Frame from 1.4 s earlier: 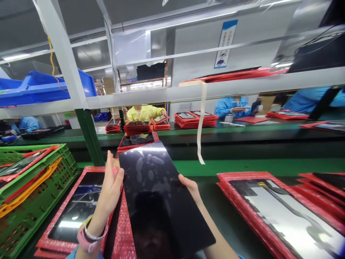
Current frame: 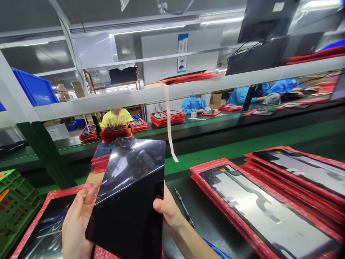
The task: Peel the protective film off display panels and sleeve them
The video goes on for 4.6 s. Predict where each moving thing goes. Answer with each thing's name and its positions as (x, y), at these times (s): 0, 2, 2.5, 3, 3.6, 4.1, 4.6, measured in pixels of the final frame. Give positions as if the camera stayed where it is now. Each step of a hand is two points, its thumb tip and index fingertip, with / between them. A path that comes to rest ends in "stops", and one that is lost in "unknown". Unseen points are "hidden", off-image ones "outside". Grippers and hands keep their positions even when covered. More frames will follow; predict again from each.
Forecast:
black display panel with protective film: (131, 198) (129, 211) (138, 213) (129, 222) (126, 221) (130, 219) (130, 221)
right hand: (156, 204)/(140, 173) (157, 226)/(152, 205) (157, 225)/(154, 215) (154, 228)/(139, 205) (152, 221)/(141, 202) (155, 219)/(139, 196) (157, 217)/(141, 196)

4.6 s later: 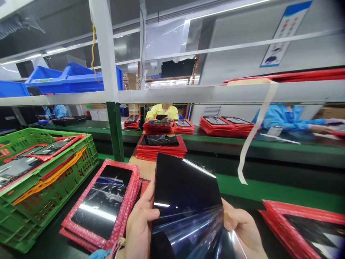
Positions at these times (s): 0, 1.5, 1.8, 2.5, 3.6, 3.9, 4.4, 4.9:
black display panel with protective film: (187, 214) (164, 226) (165, 227) (170, 232) (166, 228) (112, 202) (114, 203) (125, 197)
red bubble-wrap sleeve: (174, 229) (174, 229) (174, 229) (174, 229) (162, 225) (109, 203) (106, 203) (104, 201)
blue pen: hidden outside outside (218, 221) (212, 250) outside (251, 254) (212, 249)
left hand: (159, 212)/(160, 173) (155, 197)/(152, 191) unknown
right hand: (225, 229)/(207, 198) outside outside (218, 221)/(208, 207) (201, 246)/(196, 257) (226, 251)/(208, 224) (211, 225)/(206, 239) (178, 236)/(191, 252)

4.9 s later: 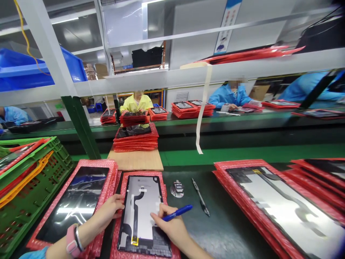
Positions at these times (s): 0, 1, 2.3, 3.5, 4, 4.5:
black display panel with protective film: (144, 214) (150, 203) (152, 179) (159, 171) (153, 172) (153, 165)
blue pen: (177, 214) (214, 204) (216, 197) (217, 177) (204, 197) (218, 193)
left hand: (123, 207)/(125, 199) (141, 193)/(138, 181) (134, 168)/(120, 151) (141, 183)/(157, 176) (141, 182)/(146, 186) (112, 159)/(112, 162)
right hand: (151, 213)/(163, 221) (183, 177)/(175, 185) (167, 173)/(162, 160) (201, 158)/(169, 157) (182, 188)/(163, 162) (194, 167)/(166, 162)

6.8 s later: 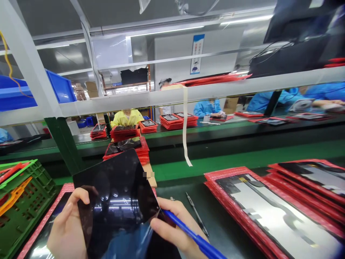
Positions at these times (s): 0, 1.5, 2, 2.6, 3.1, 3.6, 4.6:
black display panel with protective film: (121, 212) (150, 223) (152, 221) (145, 231) (151, 231) (152, 235) outside
blue pen: (194, 236) (218, 220) (202, 206) (203, 200) (212, 199) (201, 196) (150, 215)
right hand: (148, 223)/(144, 221) (189, 200)/(199, 209) (175, 187)/(182, 186) (171, 185)/(180, 183) (179, 182)/(187, 174) (168, 183)/(174, 172) (143, 202)/(142, 194)

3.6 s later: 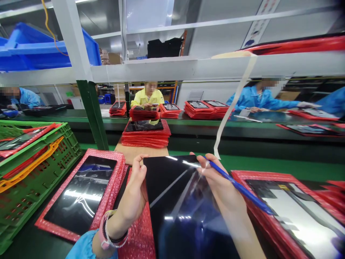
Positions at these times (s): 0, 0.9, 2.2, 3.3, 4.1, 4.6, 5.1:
black display panel with protective film: (183, 209) (146, 223) (81, 197) (87, 187) stops
black display panel with protective film: hidden hidden (154, 213) (154, 213) (157, 213) (179, 198) (184, 183)
red bubble-wrap sleeve: (141, 230) (141, 230) (83, 202) (93, 183) stops
blue pen: (240, 187) (165, 191) (202, 217) hidden hidden (326, 253) (254, 207)
left hand: (144, 164)/(147, 157) (130, 198)/(128, 198) (75, 170)/(76, 168) (139, 205)/(137, 204) (142, 191)/(139, 193) (153, 174)/(148, 161) (143, 160)/(125, 142)
right hand: (198, 167)/(206, 157) (159, 179)/(159, 172) (180, 198)/(171, 207) unknown

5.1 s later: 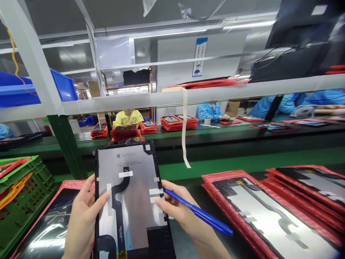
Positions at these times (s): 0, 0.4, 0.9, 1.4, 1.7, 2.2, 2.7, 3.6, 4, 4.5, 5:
black display panel with protective film: (132, 205) (131, 198) (127, 205) (114, 189) (140, 197) (142, 195) (147, 192) (122, 181) (122, 188) (115, 196) (120, 202)
blue pen: (198, 212) (202, 210) (200, 208) (203, 207) (197, 207) (198, 214) (210, 216) (180, 226) (185, 229) (205, 235) (202, 235)
left hand: (111, 187)/(98, 170) (121, 197)/(103, 167) (112, 185)/(108, 168) (102, 182)/(99, 170) (127, 208)/(138, 201) (134, 219)/(139, 221) (109, 182)/(111, 185) (86, 180)/(90, 182) (81, 179)/(86, 182) (78, 178)/(82, 179) (81, 186)/(85, 194)
right hand: (152, 200)/(153, 199) (157, 198)/(154, 189) (164, 197)/(159, 186) (171, 184)/(166, 169) (177, 189)/(156, 185) (176, 206)/(155, 185) (186, 206)/(159, 194) (154, 239)/(154, 175) (149, 225)/(144, 189) (163, 225)/(150, 203) (157, 214)/(154, 218)

